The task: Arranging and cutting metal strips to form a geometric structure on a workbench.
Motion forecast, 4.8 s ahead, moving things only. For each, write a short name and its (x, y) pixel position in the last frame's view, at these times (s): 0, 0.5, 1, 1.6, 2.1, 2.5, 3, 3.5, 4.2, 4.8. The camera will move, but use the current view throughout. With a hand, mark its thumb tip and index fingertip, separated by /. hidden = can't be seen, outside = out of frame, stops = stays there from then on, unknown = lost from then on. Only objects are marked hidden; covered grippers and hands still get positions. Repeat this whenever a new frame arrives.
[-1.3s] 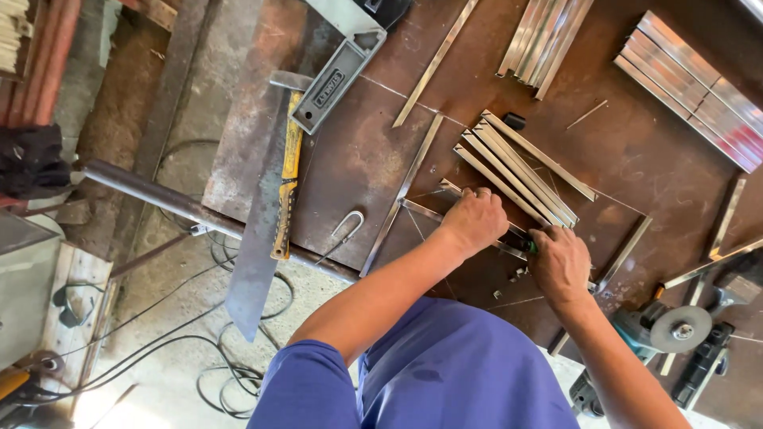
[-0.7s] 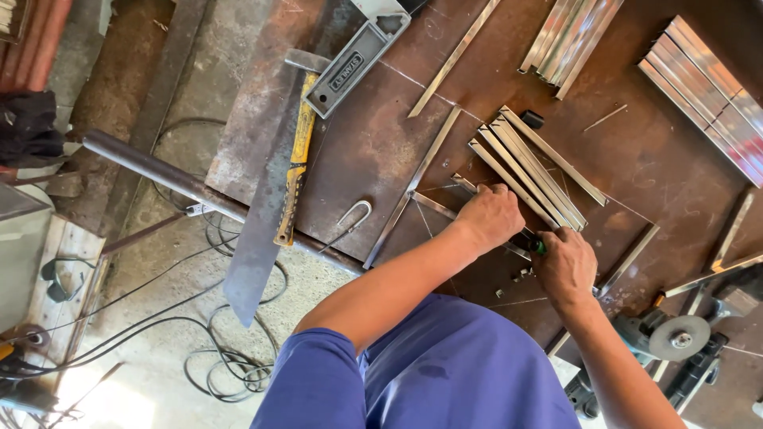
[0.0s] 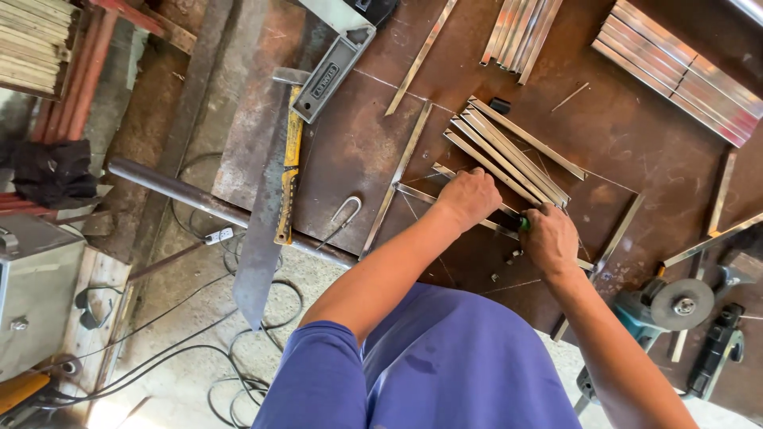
green marker pen: (523, 223) (522, 221) (521, 221) (603, 249) (579, 254) (583, 255) (526, 151) (471, 139) (522, 119) (538, 66)
left hand: (478, 189)/(478, 192) (478, 188)/(477, 191) (476, 188)/(475, 194) (473, 187)/(473, 190) (474, 184)/(475, 190) (474, 184)/(474, 189) (480, 196)/(482, 200) (493, 197)/(495, 199) (495, 196)/(493, 199) (484, 197)/(484, 192)
right hand: (523, 229)/(527, 218) (523, 232)/(525, 216) (519, 227)/(523, 214) (596, 240)/(600, 242) (570, 246)/(574, 245) (575, 246)/(578, 245) (511, 158)/(516, 154) (461, 145)/(472, 151) (510, 119)/(518, 124) (527, 84)/(538, 86)

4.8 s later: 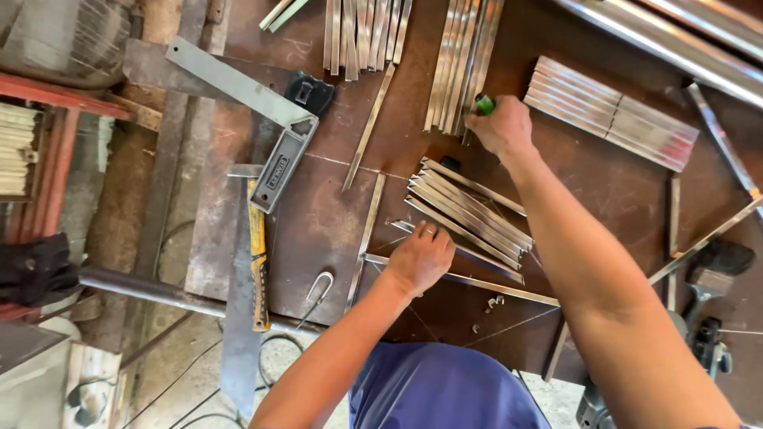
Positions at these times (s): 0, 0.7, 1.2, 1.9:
green marker pen: (483, 105) (495, 102) (505, 258) (512, 266)
short metal strip with notched ends: (459, 249) (499, 247) (470, 284) (479, 243)
short plain metal strip: (484, 66) (502, 74) (470, 227) (486, 247)
left hand: (446, 247)/(446, 241) (488, 247)/(487, 241) (454, 279)/(455, 274) (472, 233)/(472, 234)
right hand: (475, 124)/(487, 123) (492, 116)/(509, 115) (512, 263)/(512, 246) (515, 278)/(515, 253)

